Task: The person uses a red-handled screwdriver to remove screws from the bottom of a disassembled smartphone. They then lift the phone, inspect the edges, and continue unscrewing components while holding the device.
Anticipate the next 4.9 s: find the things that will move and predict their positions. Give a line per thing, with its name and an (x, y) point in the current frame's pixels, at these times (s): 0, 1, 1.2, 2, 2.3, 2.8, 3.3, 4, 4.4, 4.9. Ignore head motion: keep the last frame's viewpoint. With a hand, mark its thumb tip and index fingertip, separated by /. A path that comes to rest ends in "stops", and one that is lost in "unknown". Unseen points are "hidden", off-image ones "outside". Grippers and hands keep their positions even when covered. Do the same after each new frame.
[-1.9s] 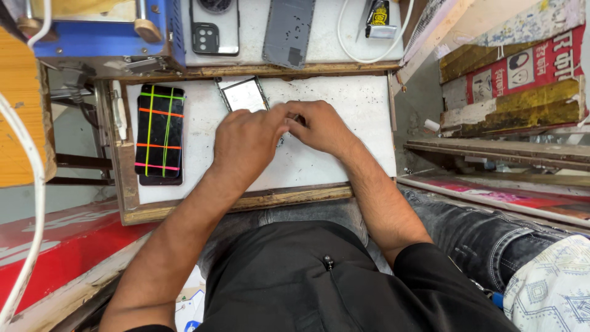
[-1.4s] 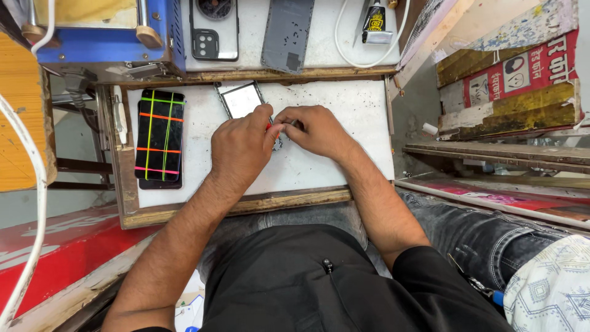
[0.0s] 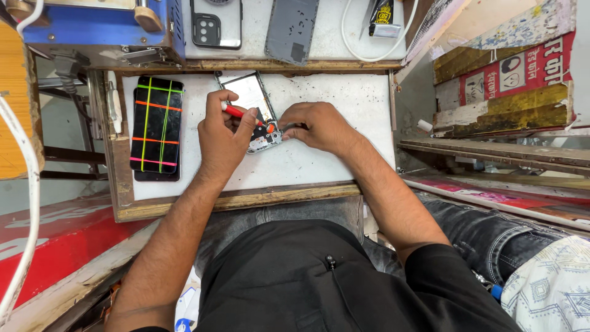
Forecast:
red-handled screwdriver: (242, 115) (243, 115) (242, 115) (242, 115) (244, 115) (246, 116) (246, 118) (275, 128) hidden hidden
left hand: (253, 110)/(235, 98) (252, 110)/(236, 100) (252, 109)/(236, 98) (252, 110)/(234, 99) (252, 109)/(236, 98) (257, 112)/(240, 99) (259, 117)/(241, 103) (277, 134)/(277, 114) (285, 130)/(281, 111) (280, 124)/(286, 108)
right hand: (282, 140)/(280, 126) (284, 140)/(284, 130) (283, 139)/(282, 128) (283, 139)/(281, 129) (283, 139)/(282, 128) (283, 137)/(284, 130) (284, 135)/(287, 129) (323, 85)/(329, 94) (308, 98)/(302, 90) (284, 128)/(280, 119)

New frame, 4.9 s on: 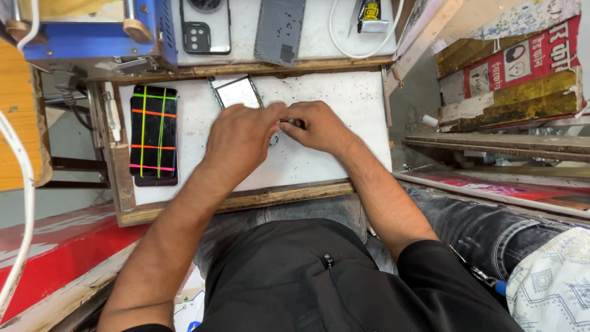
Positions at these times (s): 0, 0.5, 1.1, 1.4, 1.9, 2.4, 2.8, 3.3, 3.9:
red-handled screwdriver: hidden hidden (264, 116) (256, 119) (252, 120) (256, 128) hidden hidden hidden
left hand: (277, 126)/(281, 109) (277, 130)/(288, 113) (275, 120)/(262, 97) (270, 121)/(252, 98) (266, 121)/(246, 101) (270, 131)/(252, 109) (287, 136)/(289, 121) (279, 137)/(294, 119) (281, 132)/(292, 109)
right hand: (283, 129)/(279, 121) (284, 129)/(279, 121) (285, 133)/(278, 121) (284, 132)/(279, 123) (282, 136)/(280, 129) (291, 110)/(289, 106) (295, 105)/(294, 99) (300, 98)/(302, 92) (289, 20)/(286, 14)

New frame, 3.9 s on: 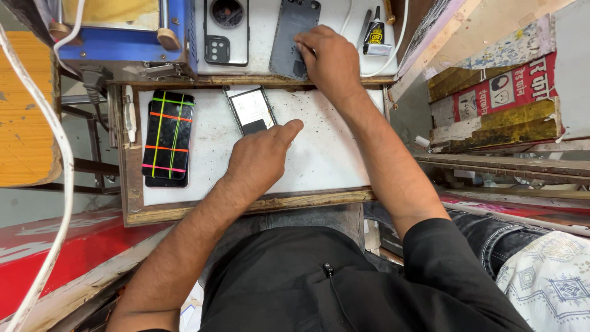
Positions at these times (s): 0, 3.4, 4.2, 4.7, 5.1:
red-handled screwdriver: hidden hidden hidden (266, 137) (237, 140)
left hand: (285, 143)/(297, 122) (290, 142)/(301, 126) (288, 142)/(292, 126) (281, 137)/(266, 120) (250, 136)/(228, 124)
right hand: (297, 41)/(295, 35) (299, 2)/outside (291, 152)/(293, 140) (285, 150)/(286, 144) (295, 95)/(296, 91)

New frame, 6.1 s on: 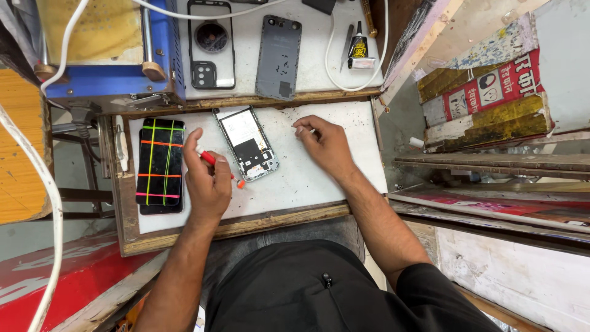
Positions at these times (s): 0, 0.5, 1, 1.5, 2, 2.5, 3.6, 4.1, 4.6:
red-handled screwdriver: (214, 162) (211, 161) (207, 159) (207, 159) (207, 159) (207, 159) (220, 142) (214, 150) (214, 150)
disassembled smartphone with green frame: (248, 144) (248, 144) (248, 144) (248, 144) (248, 143) (252, 145) (284, 152) stops
left hand: (222, 158)/(201, 132) (220, 159)/(201, 125) (280, 303)/(281, 281) (276, 307)/(276, 289) (226, 184)/(215, 170) (225, 173)/(214, 156) (246, 161)/(230, 150) (192, 137)/(177, 127) (156, 110)/(141, 99)
right hand: (299, 132)/(296, 126) (293, 134)/(291, 128) (290, 135)/(289, 130) (290, 136)/(286, 131) (260, 169)/(265, 126) (262, 182)/(266, 138) (298, 129)/(288, 125) stops

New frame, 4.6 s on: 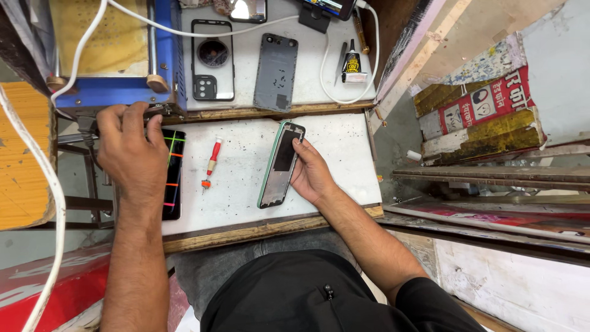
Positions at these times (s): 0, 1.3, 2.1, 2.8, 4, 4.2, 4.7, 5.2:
disassembled smartphone with green frame: (281, 165) (280, 169) (281, 171) (278, 173) (281, 181) (283, 183) (282, 179) (277, 178)
left hand: (159, 121)/(144, 111) (151, 118)/(147, 116) (263, 151)/(262, 137) (269, 147)/(269, 134) (264, 149)/(268, 145) (266, 149)/(271, 148) (174, 121)/(170, 119) (171, 125)/(156, 125)
right hand: (296, 142)/(286, 137) (291, 143)/(284, 141) (293, 143)/(284, 141) (289, 145)/(278, 141) (285, 149)/(273, 151) (286, 149)/(274, 153) (285, 151)/(274, 146) (281, 151)/(272, 145)

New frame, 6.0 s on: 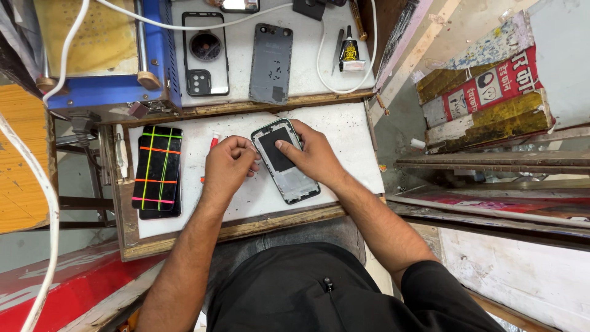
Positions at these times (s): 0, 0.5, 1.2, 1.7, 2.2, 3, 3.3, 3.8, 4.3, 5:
thin metal SIM ejector pin: (255, 154) (255, 149) (255, 149) (253, 147) (256, 146) (261, 149) (260, 148) (255, 144) (256, 145) (255, 133)
left hand: (253, 150)/(255, 151) (258, 151)/(257, 153) (258, 153)/(258, 154) (257, 148)/(258, 150) (259, 144)/(261, 149) (259, 145)/(263, 149) (258, 146)/(262, 150) (255, 143)/(259, 141) (257, 148)/(258, 142) (253, 135)/(259, 128)
right hand: (280, 144)/(279, 130) (281, 145)/(280, 133) (281, 145)/(279, 133) (280, 142)/(276, 131) (281, 139)/(276, 131) (286, 140)/(280, 131) (285, 140)/(280, 132) (288, 137)/(282, 131) (286, 138)/(280, 131) (289, 130)/(283, 126)

